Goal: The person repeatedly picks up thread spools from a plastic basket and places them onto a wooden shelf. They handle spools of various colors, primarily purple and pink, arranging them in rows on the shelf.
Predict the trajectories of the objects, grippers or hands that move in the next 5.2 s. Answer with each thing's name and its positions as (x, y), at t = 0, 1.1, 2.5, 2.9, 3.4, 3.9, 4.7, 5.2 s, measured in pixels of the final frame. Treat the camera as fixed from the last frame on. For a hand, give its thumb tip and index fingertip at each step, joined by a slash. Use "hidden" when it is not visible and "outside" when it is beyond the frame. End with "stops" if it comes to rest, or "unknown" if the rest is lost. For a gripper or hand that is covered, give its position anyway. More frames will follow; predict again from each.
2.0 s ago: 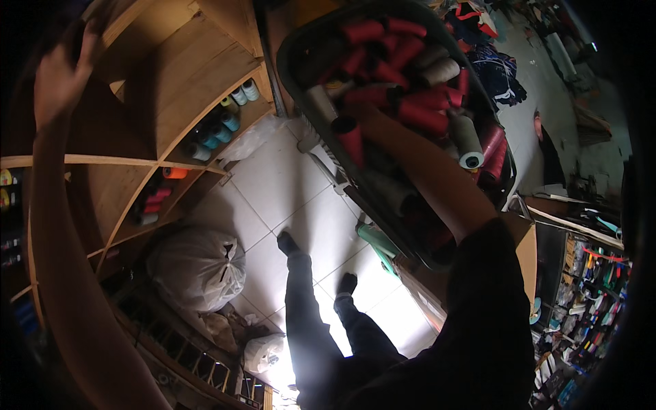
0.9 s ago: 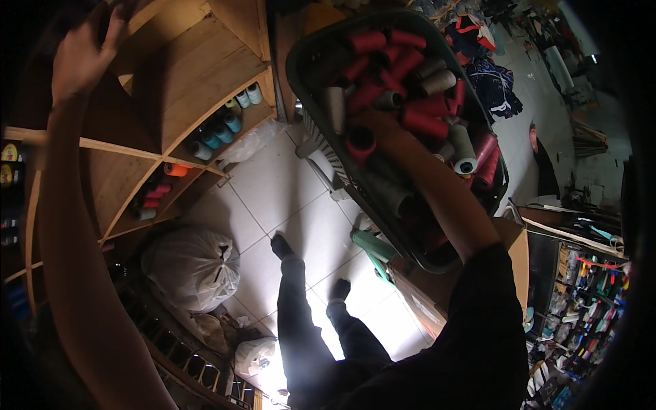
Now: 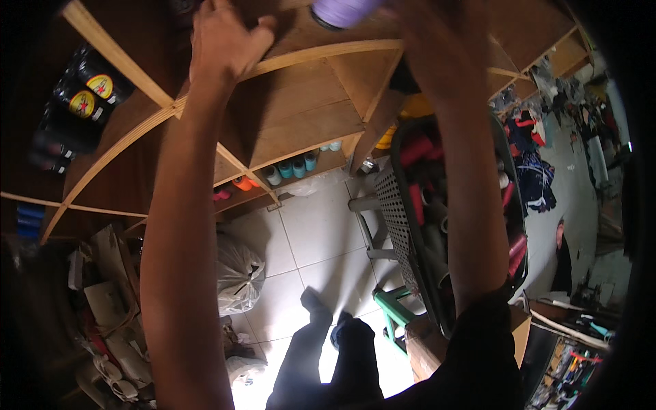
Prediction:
light purple thread spool: (343, 10) hidden outside outside outside outside hidden hidden
light purple thread spool: hidden hidden hidden hidden hidden (436, 227) (373, 236) (312, 259)
left hand: (259, 18)/(223, 1) (238, 20)/(207, 22) (433, 263)/(432, 249) (451, 230)/(458, 220) (430, 241)/(438, 222) (425, 236)/(431, 213) (384, 275)/(378, 233) (306, 260)/(308, 235)
right hand: outside (222, 0)/outside (449, 325)/(452, 314) (470, 310)/(470, 305) (462, 314)/(461, 311) (463, 235)/(462, 233) (433, 215)/(446, 214) (453, 212)/(470, 211)

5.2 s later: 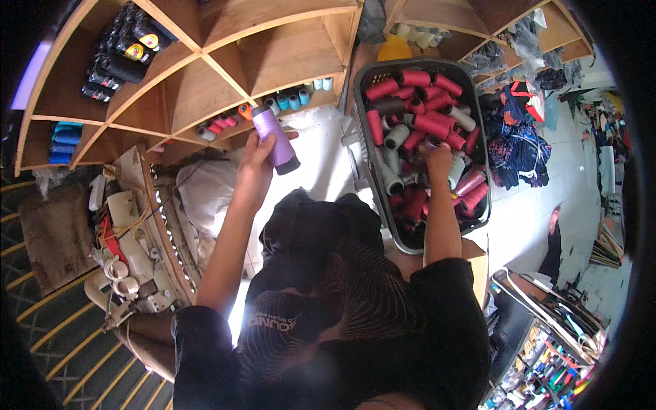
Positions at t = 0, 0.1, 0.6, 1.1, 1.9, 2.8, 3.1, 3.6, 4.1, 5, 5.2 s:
light purple thread spool: (275, 138) (263, 128) (250, 14) outside outside outside outside outside outside outside outside
purple thread spool with round label: hidden hidden (481, 113) (455, 143) (459, 103) outside outside outside stops
left hand: (269, 134)/(276, 126) (263, 121)/(266, 111) (256, 16)/(243, 11) outside (261, 0)/outside (242, 3)/(211, 1) (246, 2)/outside outside outside outside (309, 43)/(311, 32)
right hand: (421, 146)/(438, 149) (428, 145)/(446, 147) (470, 101)/(482, 119) (462, 137)/(452, 141) (466, 104)/(470, 97) outside outside outside outside (339, 45)/(351, 34) (421, 186)/(426, 182)

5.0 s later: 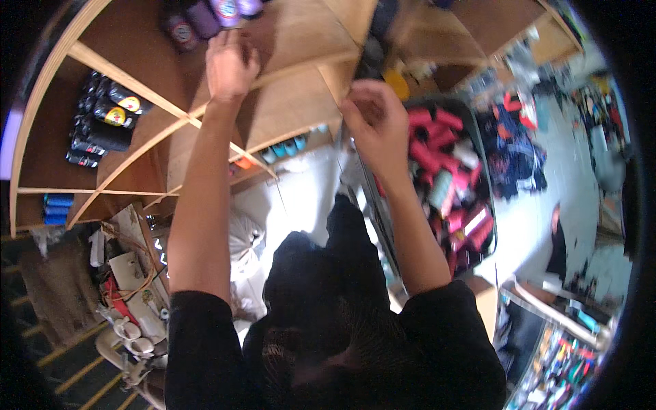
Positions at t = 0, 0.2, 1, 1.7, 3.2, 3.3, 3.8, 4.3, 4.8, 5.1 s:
left hand: (252, 48)/(243, 33) (310, 100)/(311, 87) (406, 242)/(415, 234) (428, 223)/(438, 218) (300, 203)/(287, 204) (311, 208)/(292, 207) (339, 227)/(336, 223) (350, 232)/(346, 225) (442, 230)/(433, 218) (415, 221)/(421, 201)
right hand: (345, 105)/(357, 90) (433, 241)/(438, 236) (398, 292)/(408, 289) (441, 301)/(444, 299) (386, 340)/(382, 343) (375, 336)/(367, 344) (372, 331)/(365, 336) (382, 326)/(382, 327) (424, 256)/(435, 261) (424, 238)/(432, 232)

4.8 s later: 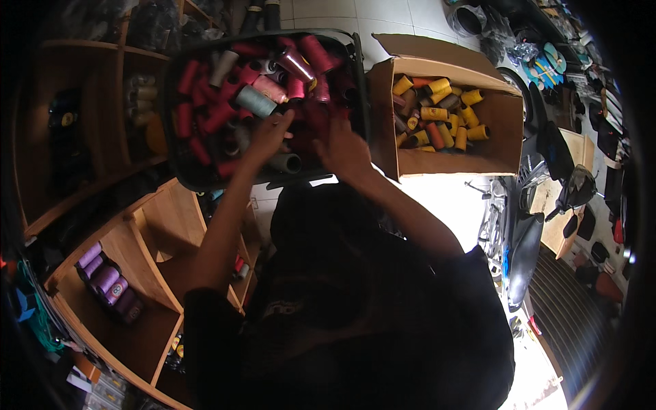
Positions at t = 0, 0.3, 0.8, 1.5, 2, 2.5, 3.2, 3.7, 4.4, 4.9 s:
light purple thread spool: hidden hidden hidden (294, 167) (274, 197) (207, 279) (109, 248) (105, 257) (101, 269) (101, 269)
left hand: (292, 121)/(284, 117) (288, 130)/(270, 117) (259, 163)/(249, 150) (305, 172)/(288, 142) (298, 188)/(272, 174) (230, 252)/(199, 256) (174, 269)/(148, 286) (173, 267)/(146, 283) (183, 267)/(155, 282) (305, 145)/(294, 124)
right hand: (318, 143)/(332, 125) (299, 138)/(299, 122) (284, 84)/(284, 74) (302, 166)/(307, 146) (287, 169)/(281, 155) (217, 254)/(197, 233) (101, 251)/(86, 242) (107, 244)/(95, 235) (306, 146)/(302, 138) (343, 156)/(335, 131)

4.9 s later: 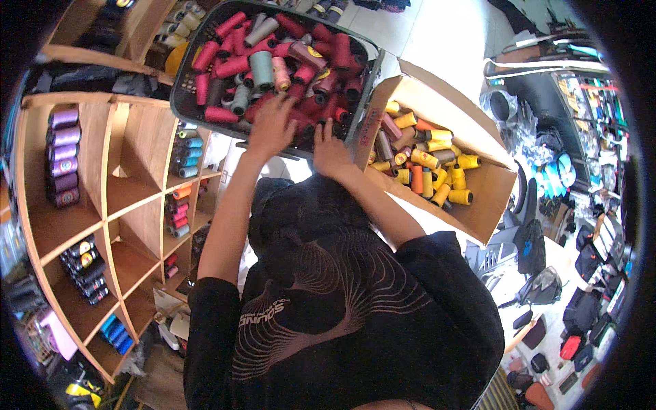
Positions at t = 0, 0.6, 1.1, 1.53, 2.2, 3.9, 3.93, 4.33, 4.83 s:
left hand: (291, 121)/(291, 97) (316, 124)/(326, 106) (308, 134)/(306, 115) (291, 136)/(295, 112) (295, 136)/(305, 106) (280, 98)/(279, 104) (278, 100)/(278, 106) (276, 106)/(267, 105) (272, 104)/(267, 107)
right hand: (321, 152)/(325, 127) (312, 169)/(313, 157) (324, 113)/(329, 114) (311, 102)/(336, 97) (321, 88)/(326, 89) (301, 105)/(297, 93) (308, 90)/(305, 81) (319, 103)/(317, 80) (314, 100)/(316, 100)

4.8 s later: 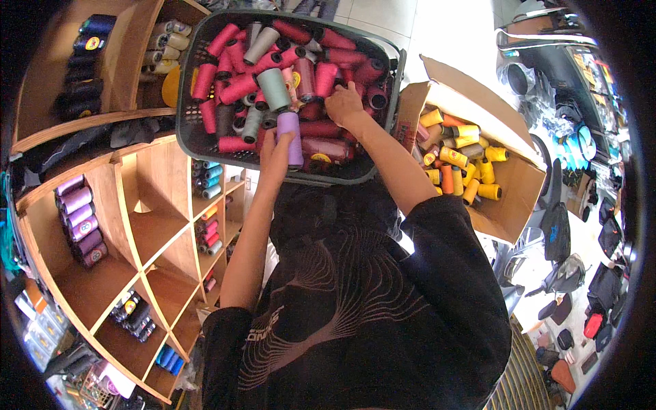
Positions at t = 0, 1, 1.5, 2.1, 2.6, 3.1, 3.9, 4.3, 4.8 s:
light purple thread spool: (290, 139) (269, 151) (258, 154) (232, 181) (141, 229) (110, 252) (95, 260) stops
light purple thread spool: hidden hidden (352, 110) (293, 169) (171, 234) (89, 231) (70, 190) stops
left hand: (290, 131)/(284, 130) (266, 147)/(267, 144) (254, 150)/(258, 144) (220, 182)/(232, 159) (148, 227)/(138, 221) (112, 245)/(109, 253) (114, 251)/(96, 264) (112, 234)/(111, 238) (134, 235)/(126, 234)
right hand: (333, 110)/(334, 108) (328, 103)/(333, 97) (366, 112)/(371, 95) (303, 131)/(296, 137) (191, 200)/(181, 172) (92, 198)/(83, 183) (85, 172)/(76, 158) (91, 169)/(86, 156) (208, 164)/(207, 156)

